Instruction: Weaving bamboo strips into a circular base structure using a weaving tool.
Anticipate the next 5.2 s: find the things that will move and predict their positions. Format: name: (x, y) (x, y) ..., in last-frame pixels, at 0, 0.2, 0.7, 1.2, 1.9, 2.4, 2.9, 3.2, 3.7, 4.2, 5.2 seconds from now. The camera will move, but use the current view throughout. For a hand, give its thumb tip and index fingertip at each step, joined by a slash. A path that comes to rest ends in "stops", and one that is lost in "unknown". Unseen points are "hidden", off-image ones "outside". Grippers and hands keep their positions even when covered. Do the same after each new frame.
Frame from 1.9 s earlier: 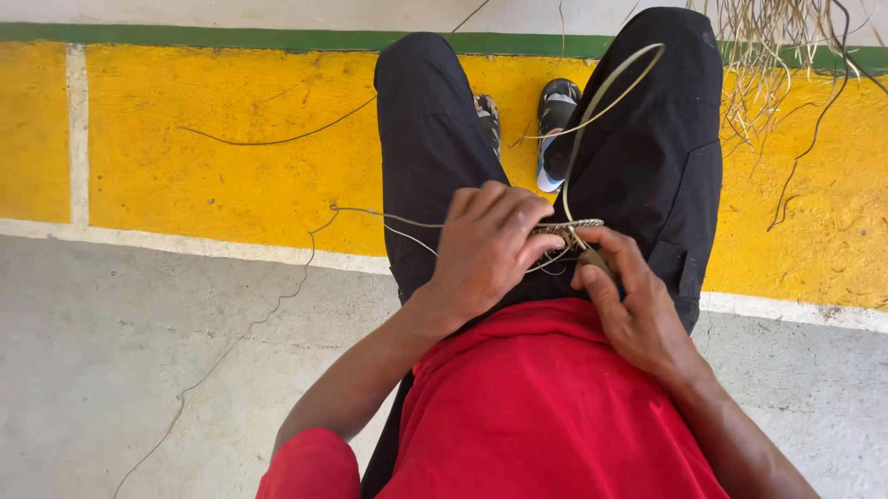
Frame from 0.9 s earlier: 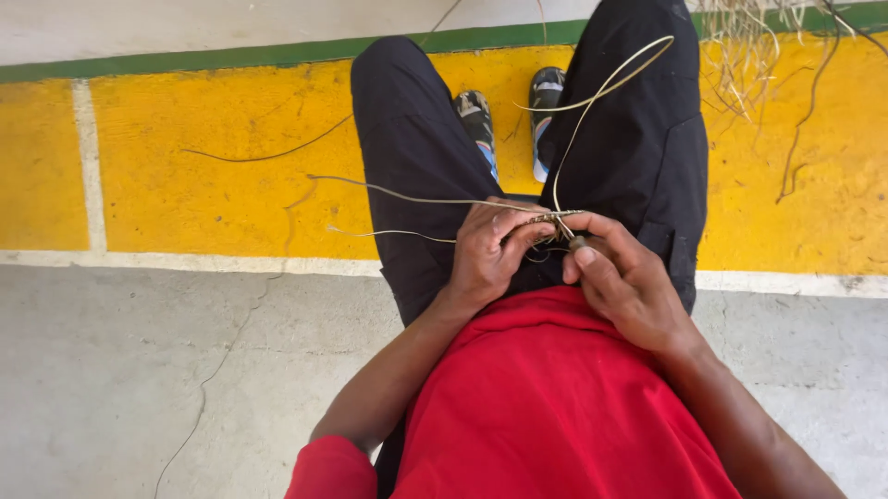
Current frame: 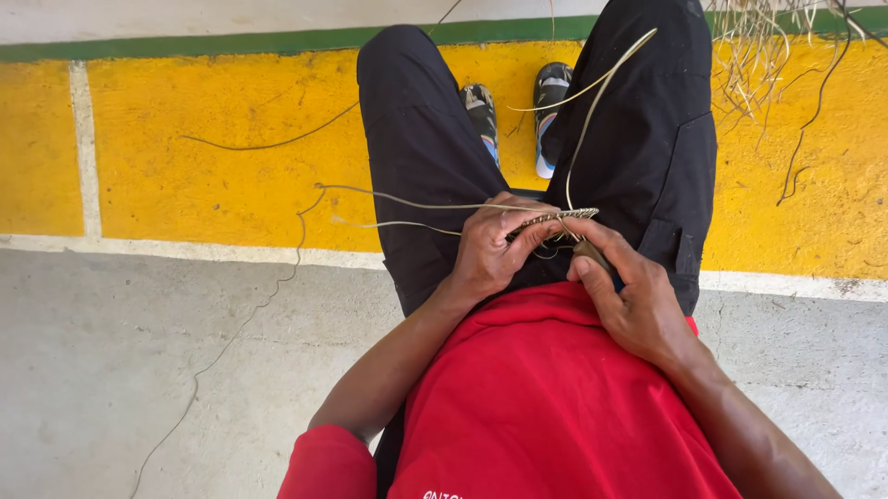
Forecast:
flat pale bamboo strip: (645, 37) (650, 46) (650, 45) (666, 52) (676, 54) (675, 54) (681, 47) (680, 40) (678, 58) (685, 51) (653, 56)

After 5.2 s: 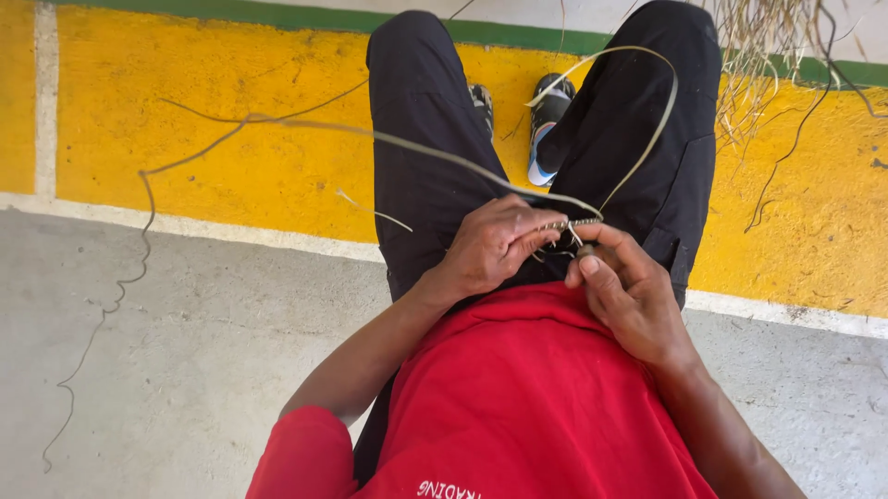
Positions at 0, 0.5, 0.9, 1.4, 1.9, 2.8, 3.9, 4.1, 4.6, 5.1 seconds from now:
round woven bamboo base: (562, 226) (562, 228) (561, 225) (560, 224) (559, 223) (558, 224) (546, 210) (551, 225) (540, 260) (539, 249)
blue-handled awl: (588, 255) (597, 270) (590, 267) (592, 269) (585, 262) (580, 267) (580, 293) (596, 303) stops
flat pale bamboo strip: (672, 69) (642, 71) (633, 71) (625, 71) (621, 71) (612, 72) (618, 56) (653, 50) (703, 257) (753, 183)
left hand: (553, 242)/(560, 218) (552, 240)/(560, 218) (549, 236)/(557, 214) (551, 237)/(558, 211) (552, 242)/(558, 211) (545, 240)/(556, 214) (516, 198)/(521, 183) (531, 215)/(540, 202) (519, 267)/(520, 248) (529, 273)/(518, 266)
right hand: (589, 265)/(576, 238) (576, 270)/(577, 230) (573, 274)/(571, 231) (575, 269)/(570, 228) (575, 265)/(565, 231) (559, 271)/(557, 228) (596, 298)/(604, 283) (610, 243)/(621, 223) (567, 282)/(579, 268) (570, 266)/(585, 257)

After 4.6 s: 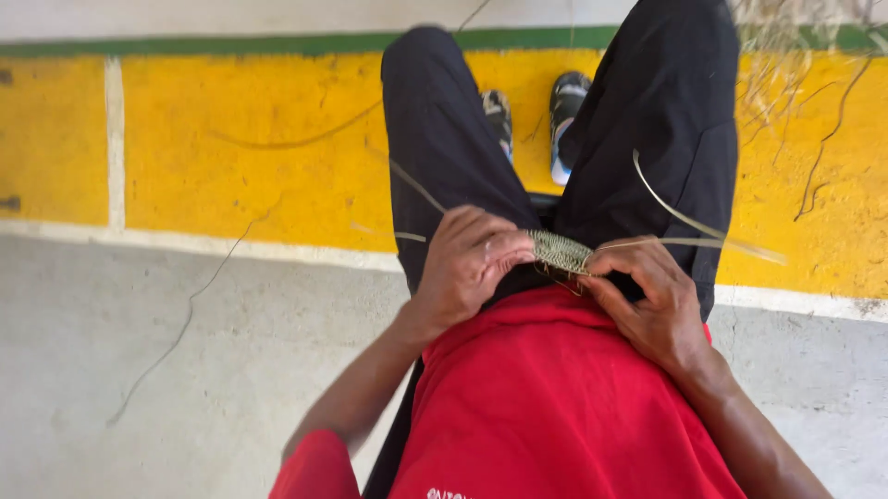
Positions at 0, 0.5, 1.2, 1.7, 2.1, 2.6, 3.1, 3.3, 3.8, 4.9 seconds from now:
round woven bamboo base: (552, 252) (553, 241) (571, 249) (584, 236) (582, 225) (579, 223) (579, 224) (579, 223) (577, 223) (574, 255)
flat pale bamboo strip: (721, 244) (777, 164) (750, 143) (693, 246) (692, 191) (692, 114) (800, 141) (803, 136) (789, 139) (699, 372)
left hand: (530, 260)/(530, 241) (542, 266)/(531, 259) (559, 248)/(566, 233) (575, 226)/(586, 215) (573, 201)/(604, 192) (569, 202)/(597, 187) (571, 201)/(597, 187) (570, 199)/(595, 184) (568, 198)/(594, 182) (566, 239)/(577, 227)
right hand: (583, 274)/(594, 259) (585, 258)/(600, 248) (588, 260)/(602, 247) (630, 192)/(619, 190) unknown

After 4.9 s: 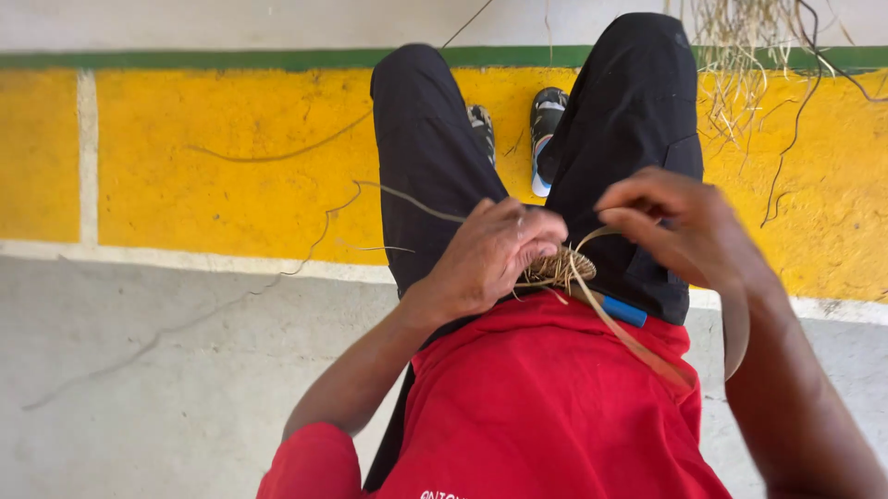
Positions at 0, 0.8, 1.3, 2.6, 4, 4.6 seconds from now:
round woven bamboo base: (558, 266) (552, 270) (558, 269) (567, 246) (554, 249) (544, 247)
flat pale bamboo strip: (680, 377) (645, 390) (595, 160) (683, 116) (680, 268) (590, 137)
left hand: (549, 251)/(560, 240) (546, 256)/(555, 246) (550, 253)/(561, 243) (562, 213)/(571, 210) (548, 222)/(565, 214) (540, 222)/(556, 215)
right hand: (605, 230)/(599, 218) (577, 243)/(570, 246) (608, 139)/(596, 148) (719, 88)/(734, 93) (576, 211)/(563, 206) (561, 183)/(543, 179)

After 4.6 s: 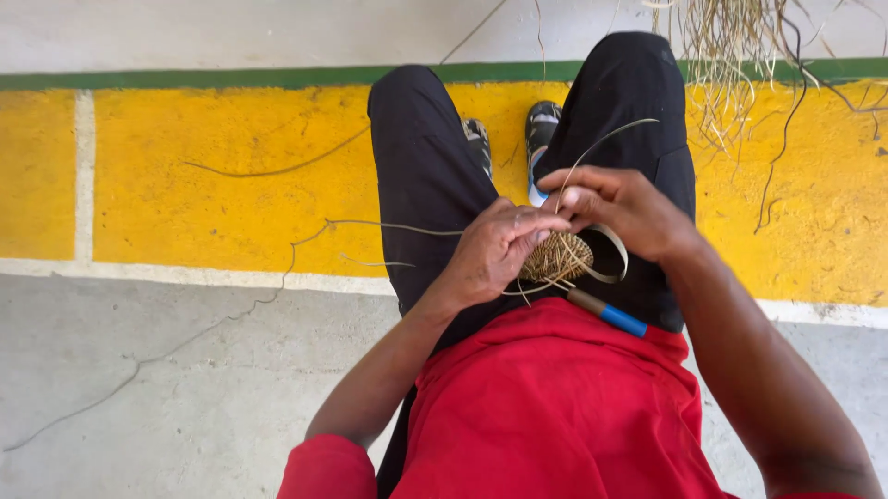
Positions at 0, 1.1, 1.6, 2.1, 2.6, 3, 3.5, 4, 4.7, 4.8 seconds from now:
flat pale bamboo strip: (597, 146) (609, 114) (640, 105) (650, 157) (639, 287) (613, 229) (555, 178) (603, 244) (637, 126) (645, 97)
left hand: (550, 231)/(566, 224) (539, 222)/(549, 214) (543, 221)/(553, 210) (544, 223)/(558, 205) (547, 240)/(564, 212) (545, 234)/(560, 218) (543, 234)/(561, 221) (543, 232)/(561, 219) (545, 221)/(550, 216) (542, 225)/(553, 219)
right hand: (570, 191)/(551, 188) outside (581, 233)/(583, 229) (566, 240)/(564, 229) (562, 226)/(553, 228) (563, 193)/(544, 185) (563, 134)/(554, 145) (567, 188)/(559, 187) unknown

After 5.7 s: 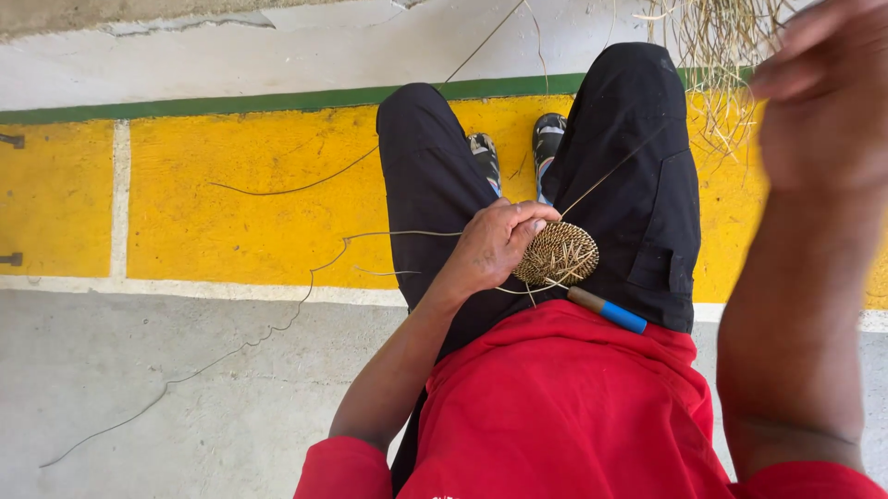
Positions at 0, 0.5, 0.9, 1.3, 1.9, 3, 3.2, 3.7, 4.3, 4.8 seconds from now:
flat pale bamboo strip: (617, 166) (641, 126) (647, 132) (624, 260) (560, 191) (596, 124) (608, 50) (644, 150) (656, 160) (659, 162)
left hand: (544, 220)/(556, 216) (544, 226)/(559, 219) (545, 226)/(559, 219) (542, 234)/(558, 220) (540, 231)/(559, 218) (544, 229)/(550, 223) (535, 228)/(547, 222) (542, 226)/(556, 218) (553, 237)/(565, 225) (553, 239)/(566, 224)
right hand: (804, 51)/(763, 51) (582, 239)/(583, 230) (576, 230)/(579, 225) (586, 245)/(579, 236) (582, 157)/(566, 137) (645, 2)/(648, 9) (623, 149)/(636, 137) (566, 243)/(568, 237) (566, 258)/(568, 248) (564, 253)/(567, 244)

